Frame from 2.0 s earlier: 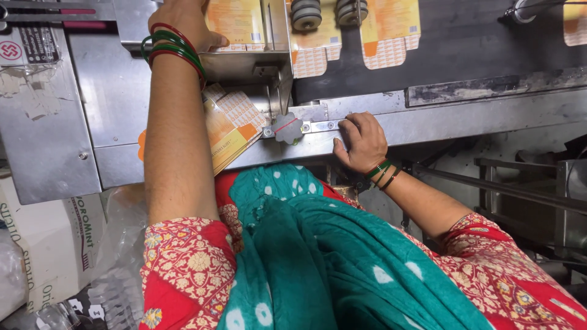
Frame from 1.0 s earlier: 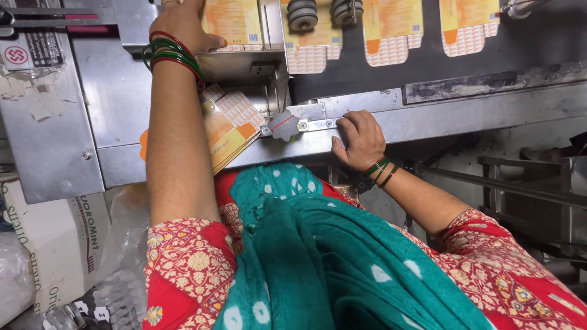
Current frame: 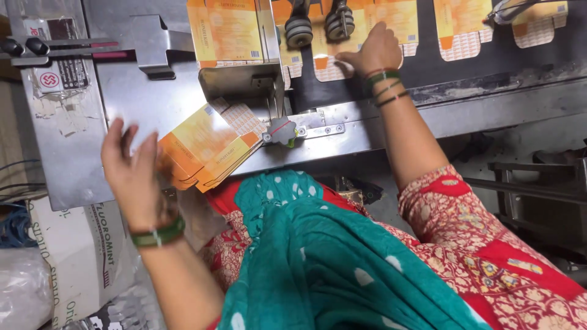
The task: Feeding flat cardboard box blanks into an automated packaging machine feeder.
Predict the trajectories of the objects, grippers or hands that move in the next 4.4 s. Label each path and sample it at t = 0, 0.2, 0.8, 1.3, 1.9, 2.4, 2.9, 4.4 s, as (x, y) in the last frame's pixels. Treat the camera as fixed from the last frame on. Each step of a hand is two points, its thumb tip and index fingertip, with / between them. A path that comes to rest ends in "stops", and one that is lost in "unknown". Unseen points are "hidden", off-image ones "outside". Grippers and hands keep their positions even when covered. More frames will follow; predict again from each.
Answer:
flat orange carton blank: (394, 27) (411, 25) (393, 24) (188, 43) (218, 38) stops
left hand: (153, 142)/(118, 122) (142, 207)/(114, 196) (208, 205)/(184, 182) (138, 28)/(142, 50) (188, 60)/(163, 33) (210, 71)/(188, 42) (210, 65)/(204, 68) (109, 283)/(98, 271)
right hand: (338, 58)/(375, 34) (351, 52)/(394, 22) (437, 15)/(446, 26) (339, 112)/(361, 82) (335, 137)/(346, 115) (335, 136)/(344, 119) (337, 136)/(343, 118) (357, 45)/(391, 18)

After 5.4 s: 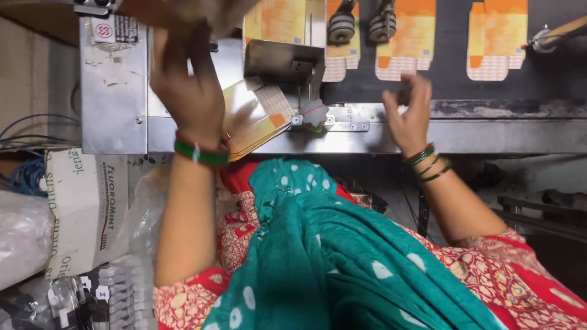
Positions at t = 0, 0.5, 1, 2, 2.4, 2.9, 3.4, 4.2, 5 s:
stack of orange carton blanks: (252, 119) (252, 119) (252, 119) (252, 119) (252, 119) (252, 119) (252, 119) (241, 126) (244, 157)
flat orange carton blank: (188, 11) (287, 13) stops
left hand: (198, 35)/(199, 23) (242, 22)/(225, 22) (233, 5)/(239, 16) (342, 179)/(332, 167) (330, 176)/(322, 164) (329, 174)/(322, 160) (329, 173)/(322, 158) (275, 146)/(284, 147) (243, 169)/(232, 159)
right hand: (386, 95)/(404, 76) (369, 121)/(385, 105) (367, 120)/(381, 105) (379, 115)/(389, 103) (380, 114)/(390, 103) (383, 111)/(392, 100) (382, 110)/(391, 101) (257, 149)/(255, 124) (220, 148)/(237, 121)

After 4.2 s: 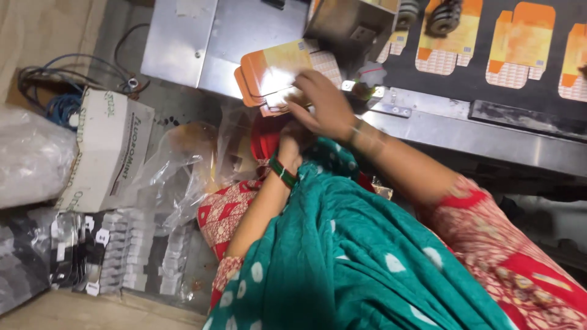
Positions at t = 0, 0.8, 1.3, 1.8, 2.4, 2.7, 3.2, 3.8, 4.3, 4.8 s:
stack of orange carton blanks: (283, 77) (273, 112) (287, 139) (288, 122) (258, 75) outside outside outside outside outside
left hand: (301, 115)/(309, 119) (267, 128)/(258, 117) (280, 151)/(245, 129) (280, 145)/(266, 137) (262, 104)/(259, 92) outside outside outside outside (301, 87)/(282, 53)
right hand: (290, 107)/(294, 81) (252, 100)/(272, 79) (287, 144)/(294, 117) (298, 139)/(305, 117) (366, 131)/(382, 109) (400, 108)/(425, 91) (392, 107)/(412, 93) (393, 107)/(411, 93) (396, 104)/(409, 93) (403, 97)/(415, 85)

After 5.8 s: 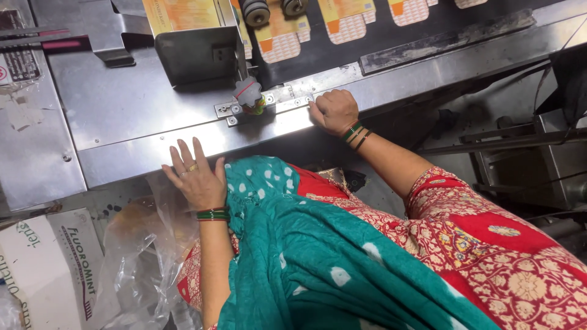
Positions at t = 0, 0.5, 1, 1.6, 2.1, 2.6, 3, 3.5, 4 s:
left hand: (224, 159)/(195, 139) (222, 159)/(194, 137) (221, 160)/(193, 138) (220, 161)/(194, 138) (221, 162)/(194, 138) (211, 168)/(194, 139) stops

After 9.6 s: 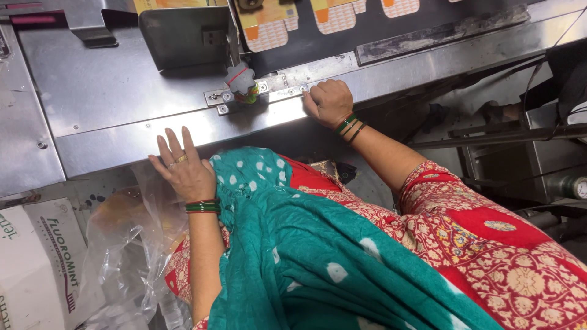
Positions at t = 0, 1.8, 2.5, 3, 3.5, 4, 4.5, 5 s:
left hand: (200, 161)/(184, 128) (200, 160)/(184, 128) (192, 160)/(196, 160) (193, 157)/(196, 160) (191, 158)/(193, 161) (190, 160)/(194, 162) (198, 163)/(198, 168) (182, 210)/(164, 213)
right hand: (305, 93)/(316, 101) (304, 93)/(315, 99) (304, 90)/(316, 97) (302, 89)/(314, 97) (302, 88)/(314, 95) (299, 89)/(312, 96) (292, 82)/(305, 89) (242, 156)/(254, 150)

